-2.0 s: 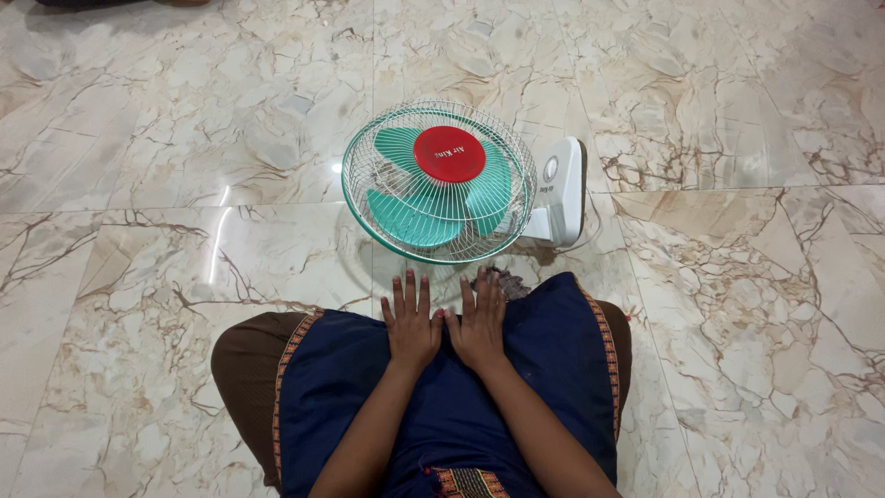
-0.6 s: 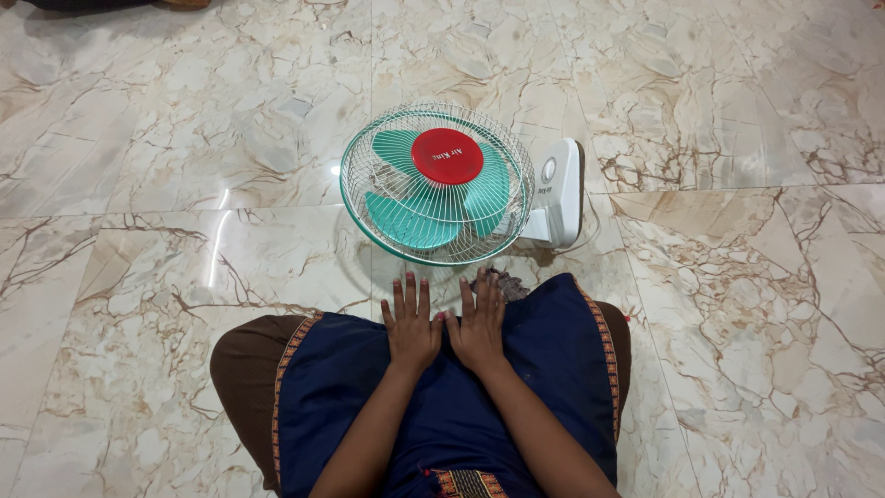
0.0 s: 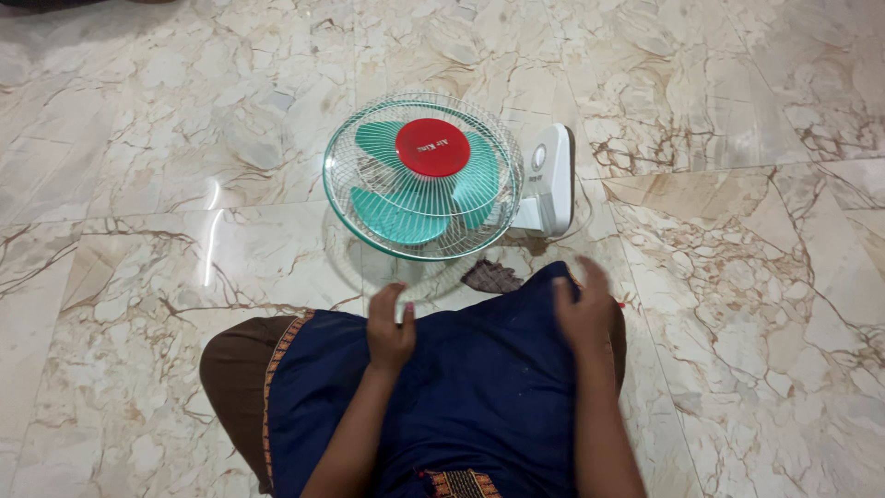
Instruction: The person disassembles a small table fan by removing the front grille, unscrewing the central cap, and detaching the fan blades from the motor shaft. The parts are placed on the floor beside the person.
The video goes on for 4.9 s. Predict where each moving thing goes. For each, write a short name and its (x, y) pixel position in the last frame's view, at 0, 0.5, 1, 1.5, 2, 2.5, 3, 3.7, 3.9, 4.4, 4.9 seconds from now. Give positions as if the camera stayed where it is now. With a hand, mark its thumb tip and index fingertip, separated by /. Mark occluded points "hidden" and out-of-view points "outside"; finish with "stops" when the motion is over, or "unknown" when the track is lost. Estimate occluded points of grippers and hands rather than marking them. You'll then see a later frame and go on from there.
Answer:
white table fan body: (484, 192) (484, 192) (484, 192) (484, 192) (484, 192) (479, 205) (474, 211) (477, 223) (478, 229) (483, 231) (485, 238)
white front grille with red center: (430, 152) (430, 152) (430, 152) (430, 152) (430, 152) (429, 169) (430, 181) (434, 208) (436, 227) (441, 239) (440, 257)
green plastic rim ring: (422, 178) (422, 178) (422, 178) (422, 178) (422, 178) (419, 192) (417, 199) (420, 215) (420, 224) (424, 226) (425, 237)
red toothbrush: (619, 303) (619, 303) (617, 302) (615, 301) (652, 270) (623, 271) (595, 289) stops
green three-blade fan propeller: (426, 176) (426, 176) (426, 176) (426, 176) (426, 176) (423, 190) (421, 197) (423, 217) (423, 228) (428, 233) (429, 242)
left hand: (409, 303)/(401, 285) (405, 293)/(393, 278) (403, 288)/(393, 273) (393, 258)/(395, 260) (392, 257)/(400, 258) (392, 271)/(406, 268) (383, 284)/(408, 279) (382, 309)/(410, 306) (381, 318)/(407, 315) (386, 315)/(373, 292) (395, 329)/(361, 298)
right hand: (561, 281)/(581, 262) (602, 311)/(615, 293) (607, 317)/(611, 297) (630, 321)/(633, 319) (644, 300)/(638, 300) (620, 297)/(632, 292) (628, 287)/(645, 281) (520, 206)/(520, 198) (515, 221)/(517, 210) (520, 233)/(526, 218) (539, 238)/(529, 235)

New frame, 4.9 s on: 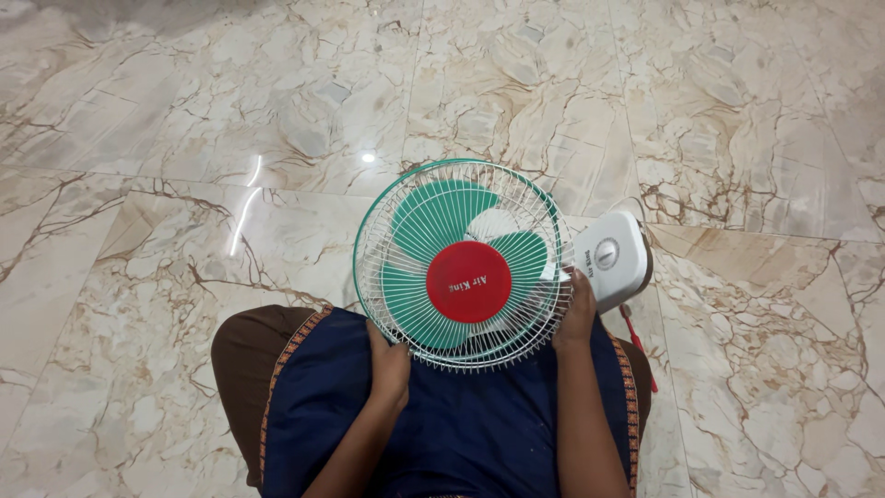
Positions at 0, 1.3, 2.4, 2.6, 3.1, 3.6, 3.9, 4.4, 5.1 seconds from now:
white front grille with red center: (467, 279) (769, 390) (704, 358) stops
green plastic rim ring: (456, 257) (469, 248) (450, 251) (453, 257) (447, 266) (444, 277) (440, 279) (440, 277) (501, 255)
white central fan cap: hidden (478, 242) (467, 243) (468, 253) (463, 273) (458, 289) (454, 289) (454, 279) (456, 292)
green three-blade fan propeller: (459, 263) (471, 244) (457, 247) (459, 254) (456, 270) (451, 283) (447, 283) (447, 275) (450, 286)
left hand: (408, 344)/(380, 305) (393, 311)/(387, 294) (393, 318)/(375, 292) (389, 321)/(370, 297) (374, 312)/(366, 305) (351, 283)/(345, 274) (347, 274)/(347, 271) (341, 275)/(339, 276) (340, 292)/(336, 271)
right hand: (576, 277)/(565, 272) (716, 408)/(741, 425) (569, 328)/(575, 306) (522, 293)/(551, 280) (562, 288)/(560, 283) (564, 277)/(546, 287) (557, 273)/(547, 288) (561, 277)/(564, 298) (618, 301)/(598, 300)

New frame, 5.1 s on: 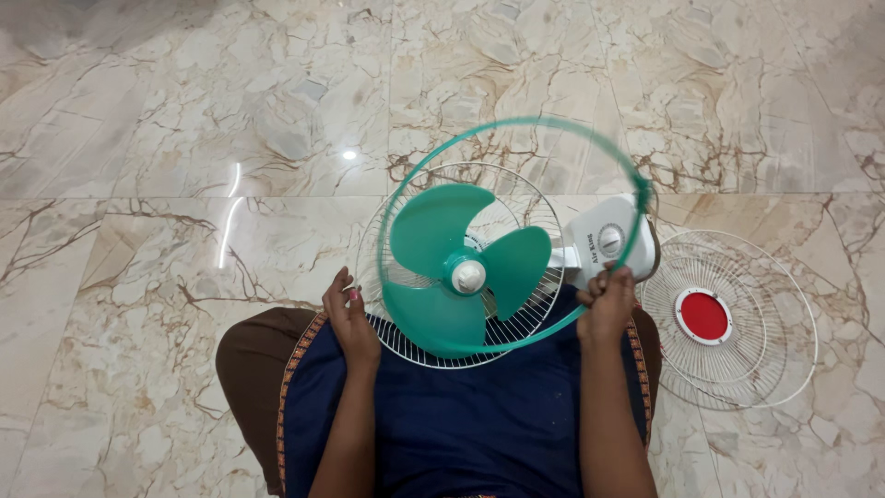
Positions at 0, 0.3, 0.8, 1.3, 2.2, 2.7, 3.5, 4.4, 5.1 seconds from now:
white table fan body: (523, 260) (527, 254) (536, 252) (541, 250) (520, 254) stops
green plastic rim ring: (512, 235) (730, 216) (792, 314) (745, 307) (723, 321) stops
left hand: (354, 290)/(346, 270) (393, 296)/(362, 279) (404, 290)/(371, 271) (415, 291)/(365, 275) (475, 321)/(439, 265) (467, 322)/(443, 263) (439, 322)/(455, 259) (472, 335)/(444, 263) (489, 354)/(449, 285)
right hand: (628, 267)/(607, 269) (729, 332)/(709, 322) (794, 423)/(779, 407) (745, 382)/(744, 389) (455, 271)/(476, 263) (453, 274)/(467, 267) (455, 287)/(468, 274) (457, 279)/(472, 265) (456, 272)/(477, 274)

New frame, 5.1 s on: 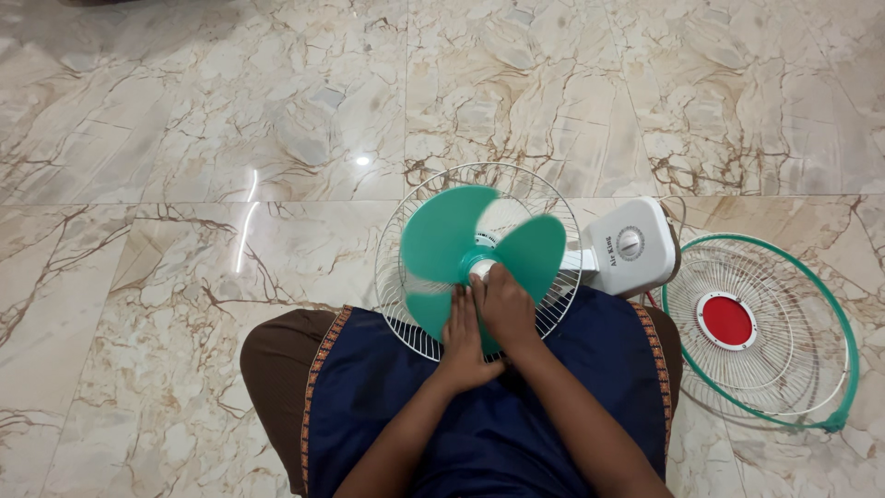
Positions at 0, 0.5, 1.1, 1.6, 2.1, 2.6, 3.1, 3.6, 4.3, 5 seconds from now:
left hand: (507, 360)/(464, 291) (471, 330)/(474, 312) (441, 301)/(410, 262) (441, 302)/(412, 264) (442, 302)/(411, 265) (444, 305)/(413, 266) (454, 309)/(434, 272) (465, 311)/(448, 274) (470, 316)/(459, 276) (476, 320)/(471, 281)
right hand: (472, 277)/(493, 279) (470, 283)/(492, 279) (486, 294)/(473, 276) (472, 290)/(488, 273) (481, 294)/(479, 270) (479, 293)/(484, 267) (482, 292)/(482, 267) (483, 292)/(490, 267) (488, 290)/(500, 273) (492, 294)/(494, 274)

